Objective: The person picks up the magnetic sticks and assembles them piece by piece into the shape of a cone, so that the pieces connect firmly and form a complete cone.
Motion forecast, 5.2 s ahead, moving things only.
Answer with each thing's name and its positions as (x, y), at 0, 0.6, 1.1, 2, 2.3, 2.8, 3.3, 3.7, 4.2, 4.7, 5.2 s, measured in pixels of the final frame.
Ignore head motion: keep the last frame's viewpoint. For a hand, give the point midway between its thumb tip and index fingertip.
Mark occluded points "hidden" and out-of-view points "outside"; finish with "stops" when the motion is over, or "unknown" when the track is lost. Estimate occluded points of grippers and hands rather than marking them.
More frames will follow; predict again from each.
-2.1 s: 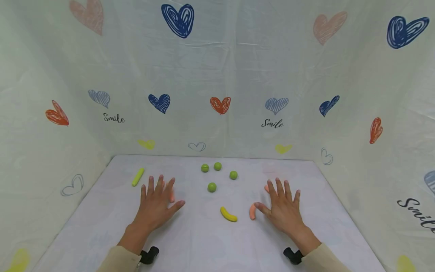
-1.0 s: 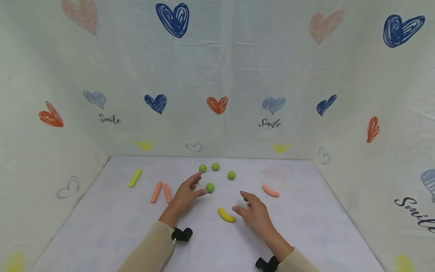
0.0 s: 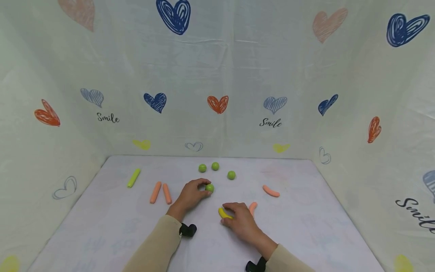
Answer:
yellow curved magnetic stick: (225, 215) (225, 214) (224, 214) (225, 214) (222, 213) (222, 213) (225, 207) (224, 205) (222, 209) (222, 203) (223, 200)
right hand: (219, 216) (218, 217) (217, 216) (224, 211) (219, 209) (216, 214) (222, 210) (222, 209) (220, 212) (219, 206) (221, 203)

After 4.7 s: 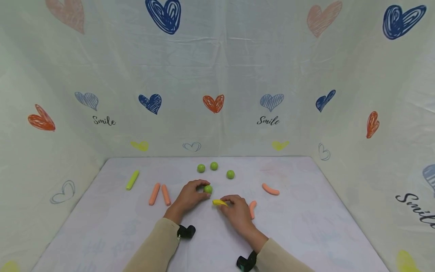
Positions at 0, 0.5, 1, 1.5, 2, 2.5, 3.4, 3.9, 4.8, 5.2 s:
yellow curved magnetic stick: (220, 202) (222, 200) (222, 195) (221, 195) (219, 197) (218, 207) (210, 208) (205, 207) stops
green magnetic ball: (208, 190) (206, 188) (207, 192) (210, 194) (210, 194) (214, 196) (217, 199) (216, 202) stops
left hand: (208, 191) (206, 190) (207, 194) (209, 197) (209, 197) (211, 198) (211, 212) (205, 211) stops
right hand: (218, 206) (220, 203) (219, 197) (218, 197) (218, 200) (216, 208) (219, 212) (247, 202) (249, 210) (248, 207)

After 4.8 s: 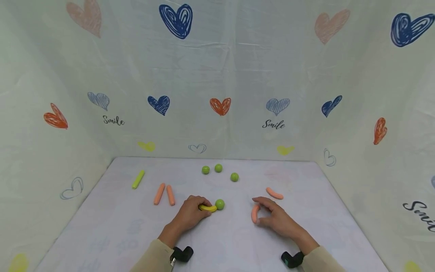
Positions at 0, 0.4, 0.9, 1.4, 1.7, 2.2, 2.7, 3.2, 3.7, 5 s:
yellow curved magnetic stick: (209, 209) (209, 208) (209, 208) (209, 209) (208, 209) (208, 208) (209, 209) (210, 209) (216, 212) (221, 217)
green magnetic ball: (220, 204) (220, 204) (220, 204) (220, 204) (220, 204) (220, 204) (220, 204) (221, 205) (228, 209) (231, 208)
pink curved magnetic stick: (255, 212) (254, 211) (255, 205) (252, 210) (253, 210) (253, 208) (255, 203) (251, 196) (235, 193) (229, 196)
left hand: (209, 213) (209, 212) (209, 212) (209, 212) (209, 212) (209, 212) (209, 212) (210, 213) (217, 216) (221, 221)
right hand: (253, 212) (252, 209) (258, 205) (254, 213) (249, 210) (248, 211) (252, 200) (249, 192) (233, 191) (229, 196)

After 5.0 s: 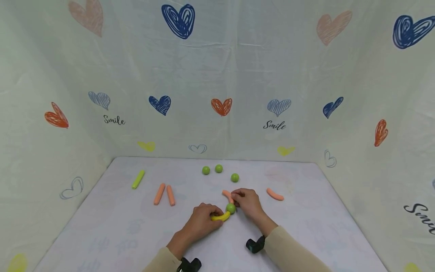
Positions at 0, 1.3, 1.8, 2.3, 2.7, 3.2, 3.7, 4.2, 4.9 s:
green magnetic ball: (206, 170) (206, 170) (206, 170) (206, 170) (206, 171) (206, 173) (208, 176) (209, 184) (215, 192)
left hand: (222, 222) (215, 202) (203, 173) (204, 167) (204, 169) (204, 174) (206, 177) (208, 187) (214, 195)
right hand: (230, 197) (230, 207) stops

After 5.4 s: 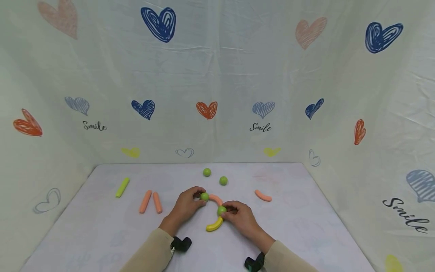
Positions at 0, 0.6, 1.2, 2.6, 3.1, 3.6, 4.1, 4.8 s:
yellow curved magnetic stick: (215, 226) (200, 228) (196, 228) hidden (191, 216) (190, 212) (190, 203) (196, 199)
green magnetic ball: (222, 211) (214, 221) (209, 225) (204, 224) (198, 219) (198, 219) (200, 220) hidden
pink curved magnetic stick: (216, 199) (218, 207) (217, 211) (216, 218) (212, 221) stops
green magnetic ball: (205, 196) (211, 198) (213, 201) (217, 203) (220, 209) (220, 210) (221, 211) (222, 217)
left hand: (203, 199) (207, 200) (207, 204) (207, 227) (200, 222) (199, 223) (208, 225) (208, 226)
right hand: (219, 212) (214, 223) (211, 226) (216, 205) (221, 212) (220, 213) (222, 214) (223, 218)

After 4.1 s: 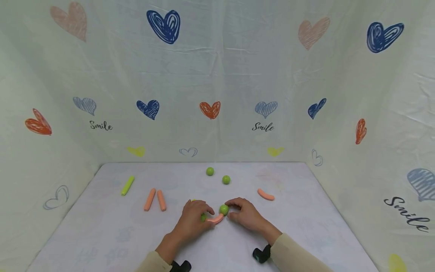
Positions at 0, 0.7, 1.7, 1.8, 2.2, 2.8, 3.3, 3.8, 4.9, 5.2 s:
yellow curved magnetic stick: (193, 201) (199, 197) stops
pink curved magnetic stick: (265, 196) (265, 196) (264, 194) (264, 194) (263, 195) (264, 191) (262, 191) (260, 191) (233, 200) (229, 202)
right hand: (224, 212) (226, 216) (263, 193) (264, 195) (262, 197) (262, 192) (259, 192) (260, 189) (232, 199) (227, 200)

